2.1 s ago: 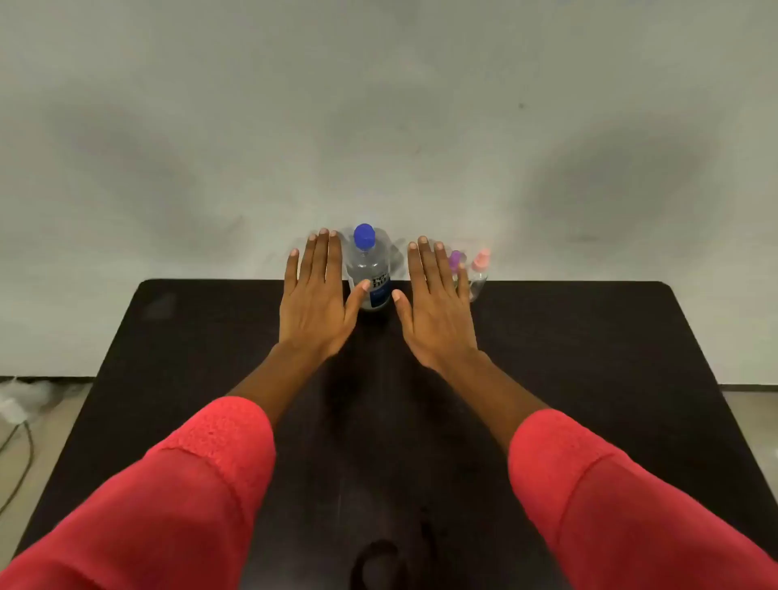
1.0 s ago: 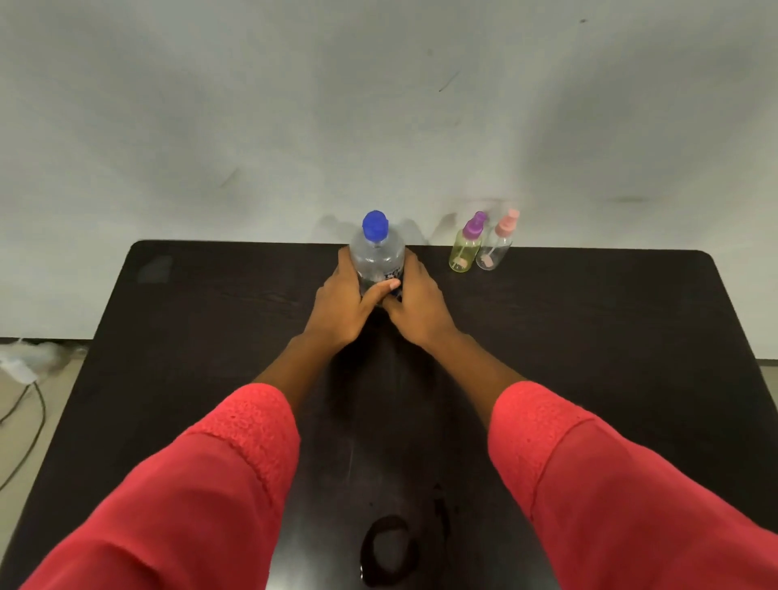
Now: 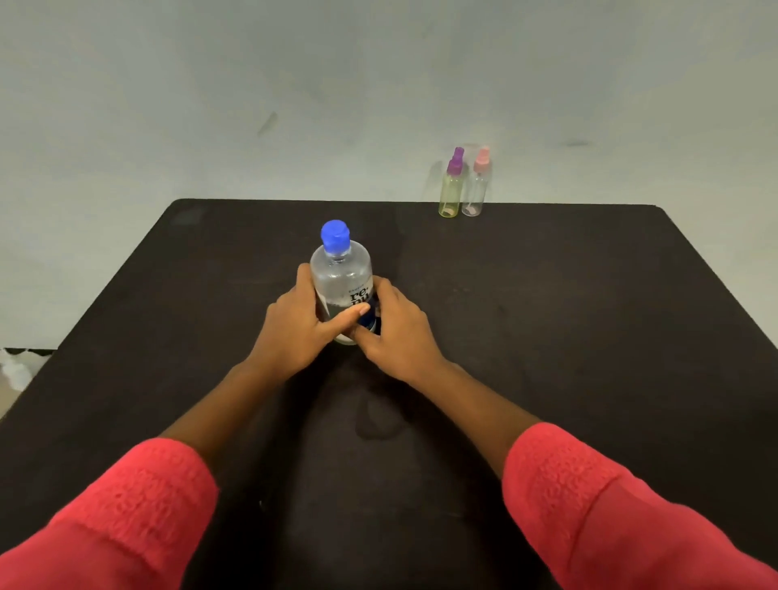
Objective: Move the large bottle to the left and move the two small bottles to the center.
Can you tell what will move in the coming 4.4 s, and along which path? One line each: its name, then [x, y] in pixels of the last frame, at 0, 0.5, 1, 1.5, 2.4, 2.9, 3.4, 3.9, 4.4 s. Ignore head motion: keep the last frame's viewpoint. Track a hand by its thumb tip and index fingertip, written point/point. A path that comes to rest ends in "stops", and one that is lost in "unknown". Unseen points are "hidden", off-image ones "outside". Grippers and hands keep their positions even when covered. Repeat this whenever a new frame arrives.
large clear bottle with blue label: [344, 290] [308, 350] [286, 388] [280, 394] stops
blue bottle cap: [336, 236] [290, 294] [259, 335] [256, 351] stops
small yellow-tinted bottle: [451, 196] [451, 196] [451, 196] [451, 196] [451, 196] [454, 192] [451, 220] [444, 294] [433, 339]
small clear bottle: [475, 195] [475, 195] [475, 195] [475, 195] [475, 195] [476, 189] [473, 218] [468, 282] [469, 342]
purple spray nozzle cap: [456, 162] [456, 162] [456, 162] [456, 162] [456, 162] [458, 163] [457, 188] [449, 260] [447, 306]
pink spray nozzle cap: [483, 159] [483, 159] [483, 159] [483, 159] [483, 159] [481, 162] [480, 185] [475, 248] [480, 306]
left hand: [364, 305]/[329, 264] [333, 373]/[290, 320] [307, 411]/[263, 353] [291, 404]/[189, 347] [458, 221]/[423, 201] [459, 205]/[444, 184] [453, 229]/[449, 213] [445, 303]/[442, 281] [429, 346]/[426, 315]
right hand: [343, 323]/[361, 281] [306, 388]/[326, 338] [282, 429]/[305, 372] [322, 403]/[342, 329] [474, 226]/[497, 201] [471, 204]/[486, 180] [467, 226]/[477, 207] [459, 294]/[468, 268] [459, 352]/[475, 320]

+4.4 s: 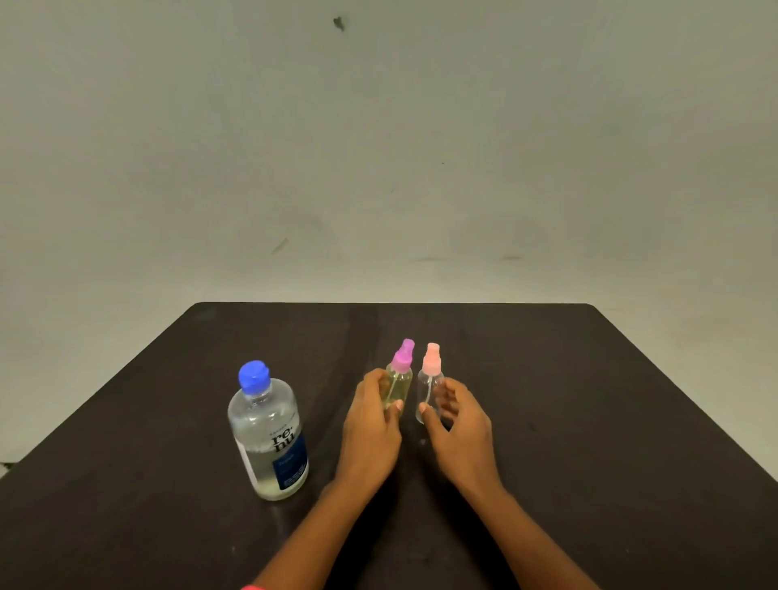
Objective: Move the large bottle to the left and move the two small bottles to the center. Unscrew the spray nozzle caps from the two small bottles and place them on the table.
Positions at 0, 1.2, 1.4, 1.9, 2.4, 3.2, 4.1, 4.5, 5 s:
small yellow-tinted bottle: [396, 388] [365, 433] stops
small clear bottle: [429, 397] [421, 430] [421, 431] [420, 432] [436, 420] [410, 416] stops
purple spray nozzle cap: [404, 355] [368, 395] stops
pink spray nozzle cap: [432, 359] [424, 392] [424, 392] [423, 394] [452, 379] [457, 394] stops
left hand: [395, 400]/[393, 373] [384, 449]/[353, 398] [389, 452]/[342, 386] [392, 448]/[374, 392] [443, 446]/[416, 377] [410, 432]/[398, 388] [417, 432]/[407, 390] stops
right hand: [422, 407]/[433, 379] [408, 445]/[427, 411] [403, 446]/[426, 404] [412, 431]/[445, 378] [427, 416]/[462, 370] [455, 398]/[461, 360] [449, 404]/[448, 356] [459, 407]/[460, 367] [460, 393]/[465, 364]

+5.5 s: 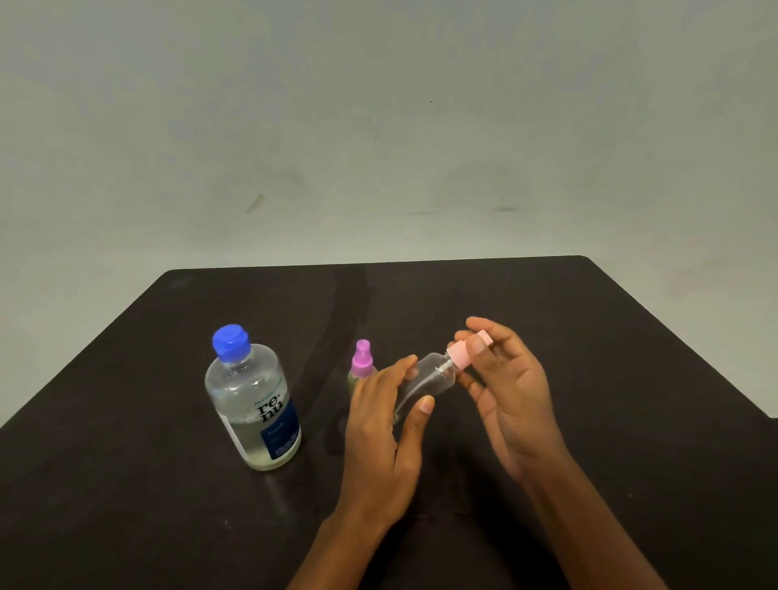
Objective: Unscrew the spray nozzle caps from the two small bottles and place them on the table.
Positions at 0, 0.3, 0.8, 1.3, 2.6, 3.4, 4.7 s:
small clear bottle: [424, 382] [428, 385] [430, 386] [437, 388] [425, 374] [427, 336] [398, 330]
purple spray nozzle cap: [362, 358] [362, 358] [362, 358] [362, 358] [362, 358] [362, 358] [382, 350]
pink spray nozzle cap: [469, 349] [469, 350] [463, 346] [480, 342] [522, 359] [521, 370] [521, 370]
left hand: [428, 396]/[423, 356] [427, 396]/[429, 364] [426, 393]/[434, 370] [430, 396]/[440, 375] [415, 389]/[429, 373] [374, 377]/[348, 342] [389, 390]/[366, 351]
right hand: [476, 348]/[464, 323] [474, 335]/[457, 319] [469, 348]/[458, 330] [471, 341]/[472, 331] [509, 344]/[532, 332] [422, 334]/[439, 311] [383, 361]/[388, 325]

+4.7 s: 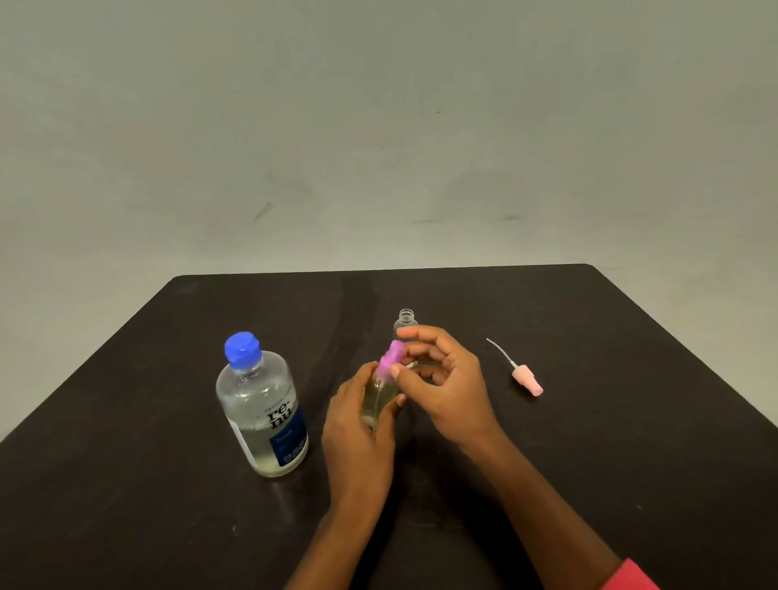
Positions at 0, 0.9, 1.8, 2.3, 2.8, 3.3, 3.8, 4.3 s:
small yellow-tinted bottle: [378, 399] [388, 402] [391, 403] stops
purple spray nozzle cap: [391, 359] [412, 370] [414, 372] [414, 371] [421, 370] [424, 371] [423, 370] [452, 342]
left hand: [397, 398]/[374, 359] [400, 408]/[385, 362] [402, 407]/[386, 363] [404, 408]/[388, 366] [408, 408]/[394, 368] [409, 411]/[397, 370] [408, 411]/[393, 369] [409, 407]/[390, 368]
right hand: [392, 369]/[397, 334] [395, 370]/[405, 340] [404, 374]/[402, 337] [410, 371]/[406, 335] [401, 378]/[398, 345] [400, 379]/[401, 369] [399, 378]/[399, 371] [443, 353]/[441, 320]

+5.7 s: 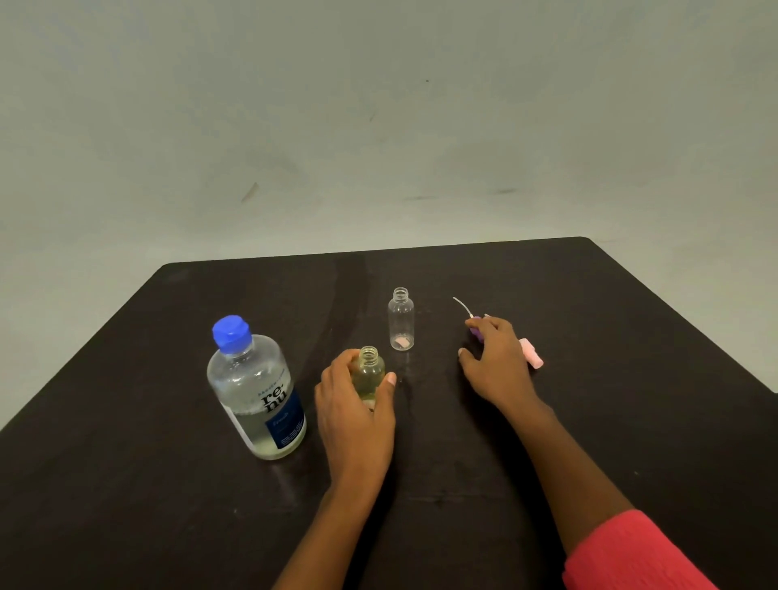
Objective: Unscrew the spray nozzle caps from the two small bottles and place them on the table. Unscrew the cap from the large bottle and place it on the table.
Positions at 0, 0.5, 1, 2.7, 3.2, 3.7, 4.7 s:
blue bottle cap: [232, 333] [232, 333] [232, 333] [233, 333] [228, 337] [237, 317] [476, 334]
purple spray nozzle cap: [478, 331] [476, 331] [465, 333] [414, 357] stops
right hand: [461, 352]/[469, 320] [462, 346]/[470, 318] [452, 349]/[456, 314] [209, 345]/[220, 318] [213, 354]/[189, 296] [222, 340]/[201, 306] [462, 336]/[472, 330]

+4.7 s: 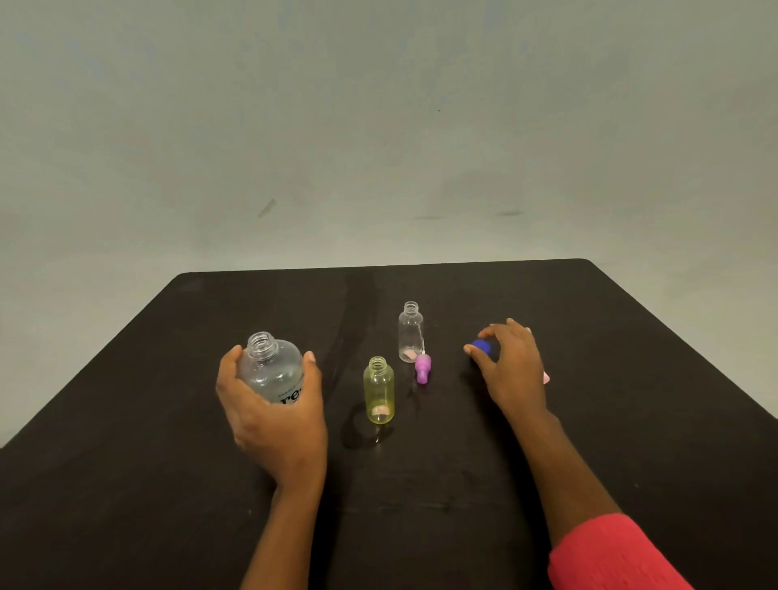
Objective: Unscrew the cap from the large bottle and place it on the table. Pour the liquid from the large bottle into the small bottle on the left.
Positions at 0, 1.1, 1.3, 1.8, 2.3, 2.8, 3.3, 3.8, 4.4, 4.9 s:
large clear bottle with blue label: [275, 389] [454, 341] [480, 323] [485, 326] [460, 336] [456, 342] [461, 338] [466, 336] [469, 335] [473, 334]
small yellow-tinted bottle: [379, 392] [379, 392] [379, 392] [378, 380] [387, 368] stops
left hand: [309, 351]/[239, 345] [468, 323]/[416, 257] [411, 364]/[362, 299] [392, 397]/[376, 363] [399, 386]/[392, 344] stops
right hand: [469, 350]/[479, 345] [434, 364]/[438, 306] [447, 331]/[480, 287] [452, 333]/[493, 288] [433, 354]/[460, 298] [428, 364]/[447, 304] [441, 362]/[452, 303] [447, 358]/[453, 300] [452, 357]/[454, 298] [459, 355]/[454, 296]

